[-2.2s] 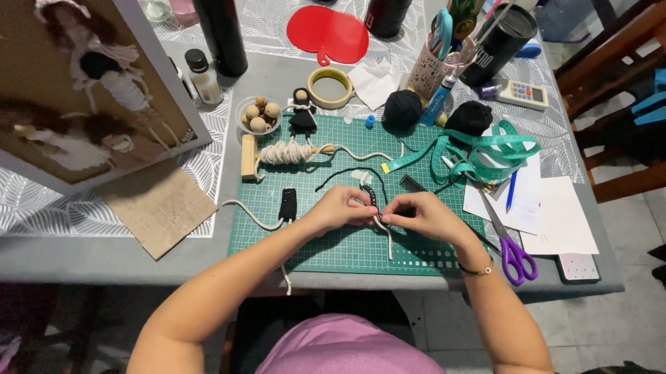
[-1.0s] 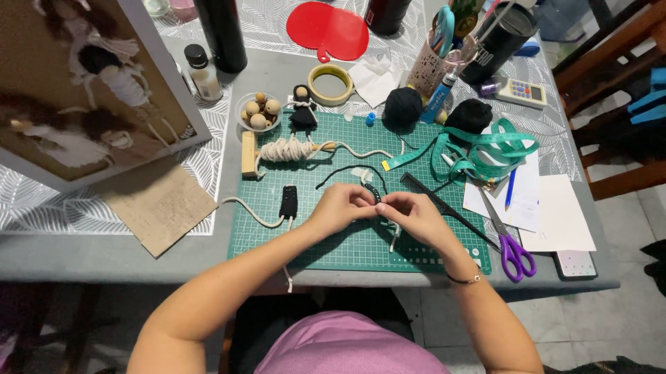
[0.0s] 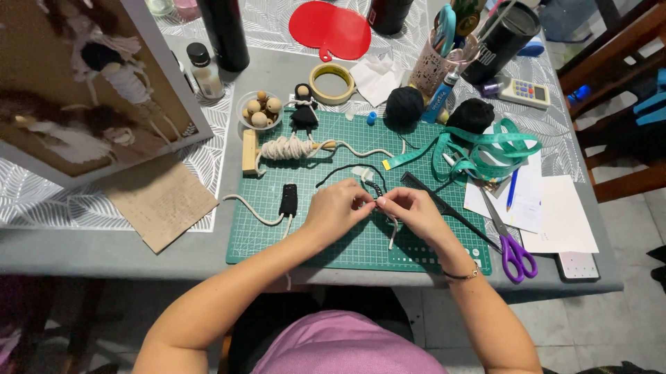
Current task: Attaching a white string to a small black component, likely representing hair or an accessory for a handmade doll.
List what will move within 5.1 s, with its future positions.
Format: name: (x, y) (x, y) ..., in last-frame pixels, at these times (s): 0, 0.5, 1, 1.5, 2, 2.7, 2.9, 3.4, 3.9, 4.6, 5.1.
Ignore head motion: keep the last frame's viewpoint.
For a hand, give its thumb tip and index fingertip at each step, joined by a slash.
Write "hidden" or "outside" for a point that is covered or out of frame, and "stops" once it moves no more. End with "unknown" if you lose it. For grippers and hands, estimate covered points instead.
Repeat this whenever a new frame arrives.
white cord with black knotted yarn: (379, 198) (378, 199) (365, 209) (359, 209) (365, 209) (367, 209) (367, 210) (367, 211) (370, 207) (375, 203) (376, 198)
black woven piece with white cord ends: (288, 199) (288, 199) (292, 189) (290, 169) (292, 174) stops
left hand: (372, 205)/(369, 205) (350, 197)/(342, 206) (300, 207)/(287, 220) (331, 212)/(323, 201) (356, 212)/(354, 210) (365, 216)/(364, 212) (364, 218)/(357, 214) (352, 210)/(347, 216) (372, 204)/(368, 206) (373, 201)/(373, 201) (376, 202)/(376, 196)
right hand: (378, 204)/(378, 205) (380, 204)/(378, 205) (383, 220)/(381, 216) (387, 217)/(385, 205) (374, 219)/(373, 217) (382, 218)/(382, 213) (381, 215)/(381, 212) (384, 211)/(384, 208) (385, 211)/(383, 207) (383, 212)/(378, 207) (377, 206)/(377, 199)

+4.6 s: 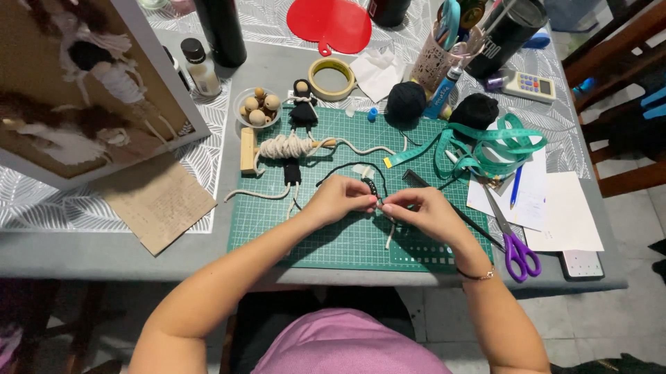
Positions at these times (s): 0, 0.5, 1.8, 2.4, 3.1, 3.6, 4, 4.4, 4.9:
left hand: (375, 199)/(375, 199) (378, 200)/(378, 193) (373, 194)/(372, 202) (375, 200)/(366, 196) (369, 192)/(360, 178) (373, 204)/(373, 198) (380, 187)/(373, 180) (372, 192)/(369, 176) (364, 194)/(363, 179)
right hand: (386, 210)/(380, 205) (379, 203)/(379, 196) (381, 194)/(388, 186) (377, 196)/(382, 188) (374, 198)/(382, 189) (370, 201)/(379, 191) (377, 199)/(382, 190) (379, 193)/(382, 187) (376, 204)/(386, 187)

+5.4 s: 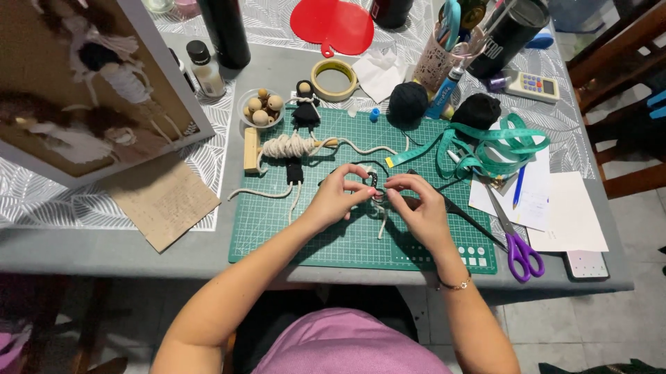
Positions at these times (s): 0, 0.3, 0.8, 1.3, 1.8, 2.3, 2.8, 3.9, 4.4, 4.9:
white cord with black knotted yarn: (375, 190) (374, 192) (371, 207) stops
left hand: (372, 192)/(367, 177) (373, 191)/(367, 179) (371, 215)/(367, 204) (342, 225)/(343, 214) (348, 209)/(346, 213) (345, 215)/(340, 204) (358, 213)/(350, 215) (347, 210)/(347, 216) (346, 209)/(345, 213) (359, 218)/(355, 216)
right hand: (387, 192)/(384, 186) (380, 199)/(382, 193) (435, 196)/(444, 202) (374, 239)/(376, 228) (384, 216)/(386, 213) (389, 219)/(388, 211) (382, 217)/(380, 214) (382, 211)/(372, 209) (384, 211)/(381, 209) (386, 213)/(382, 210)

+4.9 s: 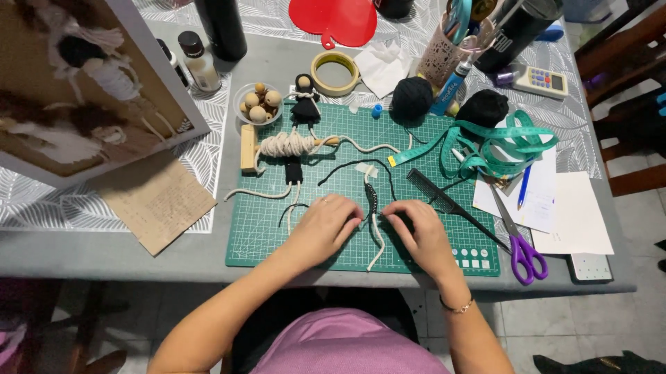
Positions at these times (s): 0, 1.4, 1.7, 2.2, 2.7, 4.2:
left hand: (361, 222)/(357, 219) (379, 200)/(380, 207) (379, 215)/(377, 205) (380, 214)/(377, 205) (379, 214)/(377, 205) (378, 215)/(377, 199)
right hand: (389, 216)/(385, 213) (389, 219)/(390, 221) (384, 216)/(390, 218) (492, 214)/(488, 209) (393, 207)/(392, 201) (386, 210)/(383, 204)

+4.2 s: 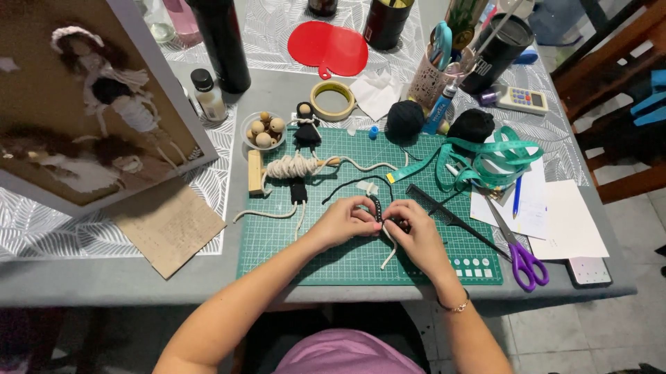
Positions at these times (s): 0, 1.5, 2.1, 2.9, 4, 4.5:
white cord with black knotted yarn: (379, 219) (379, 217) (373, 219) (375, 218) (375, 229) (368, 229)
left hand: (379, 229)/(378, 214) (378, 223)/(374, 219) (369, 229)/(362, 226) (369, 221)/(370, 232) (335, 237)/(324, 250) (345, 239)/(341, 223)
right hand: (387, 225)/(384, 219) (380, 219)/(377, 218) (377, 221)/(375, 218) (378, 220)/(379, 217) (408, 255)/(409, 270) (406, 236)/(409, 227)

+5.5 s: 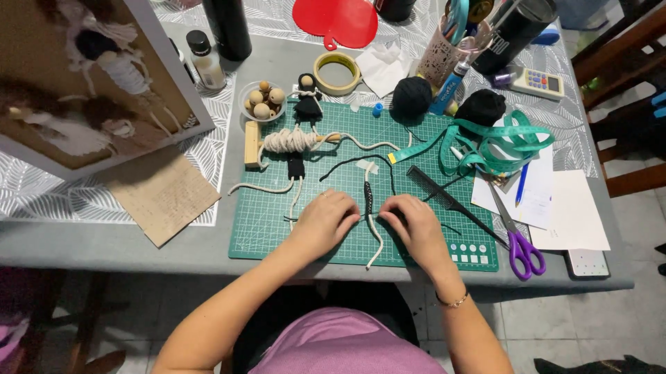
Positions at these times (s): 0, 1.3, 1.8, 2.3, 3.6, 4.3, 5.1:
white cord with black knotted yarn: (369, 208) (377, 195) (383, 193) (382, 192) (381, 188) (383, 187) (376, 191)
left hand: (358, 218)/(354, 215) (377, 200)/(379, 196) (384, 196)/(380, 205) (377, 201)/(368, 197) (379, 189)/(378, 181) (385, 189)/(378, 180) (376, 192)/(374, 192)
right hand: (380, 214)/(382, 213) (375, 207)/(382, 200) (381, 197)/(388, 190) (383, 193)/(389, 187) (382, 193)/(389, 188) (390, 188)/(394, 187) (382, 195)/(384, 189)

